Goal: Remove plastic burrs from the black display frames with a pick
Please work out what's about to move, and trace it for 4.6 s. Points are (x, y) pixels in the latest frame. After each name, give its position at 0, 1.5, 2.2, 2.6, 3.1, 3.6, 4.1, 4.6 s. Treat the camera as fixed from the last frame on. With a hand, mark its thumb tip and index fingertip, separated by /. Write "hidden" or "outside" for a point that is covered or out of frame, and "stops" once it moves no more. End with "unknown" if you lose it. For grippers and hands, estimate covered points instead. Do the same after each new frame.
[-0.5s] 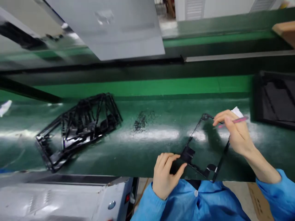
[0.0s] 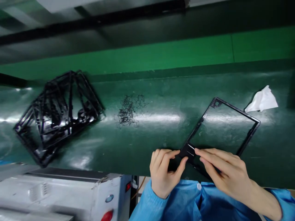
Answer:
black plastic display frame: (218, 140) (217, 137) (217, 136) stops
pink-handled metal pick: (203, 154) (202, 145) (202, 145) (201, 146) (202, 145) (201, 145) (199, 148) (198, 150)
right hand: (205, 158)/(195, 151) (208, 150)/(195, 140) (203, 145)/(195, 138) (201, 146)/(194, 139) (200, 146)/(195, 140) (199, 147)/(194, 141) (199, 151)/(192, 144) (199, 151)/(192, 144)

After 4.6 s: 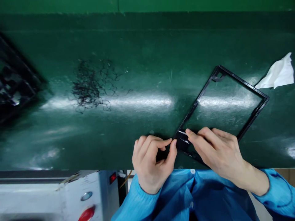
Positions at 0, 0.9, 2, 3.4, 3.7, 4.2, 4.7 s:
pink-handled metal pick: (195, 137) (195, 136) (192, 139) (192, 140) (189, 144) stops
left hand: (172, 140)/(170, 146) (172, 139)/(170, 147) (171, 138)/(170, 145) (174, 141)/(171, 143) (181, 148)/(171, 140) stops
right hand: (196, 138)/(187, 130) (196, 138)/(187, 131) (192, 142)/(184, 133) (189, 142)/(184, 134) (190, 145)/(181, 137) stops

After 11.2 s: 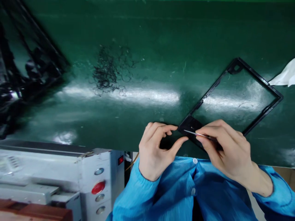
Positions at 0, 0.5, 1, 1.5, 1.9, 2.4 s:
black plastic display frame: (230, 112) (228, 143) (228, 141) stops
pink-handled metal pick: (202, 136) (200, 131) (198, 131) (195, 131) stops
left hand: (186, 135)/(178, 130) (182, 132)/(175, 127) (183, 138)/(180, 140) (182, 138)/(178, 132) stops
right hand: (199, 133)/(197, 134) (198, 132)/(194, 129) (197, 129)/(192, 131) (195, 128)/(189, 130) (195, 128)/(189, 130) (193, 127)/(190, 128)

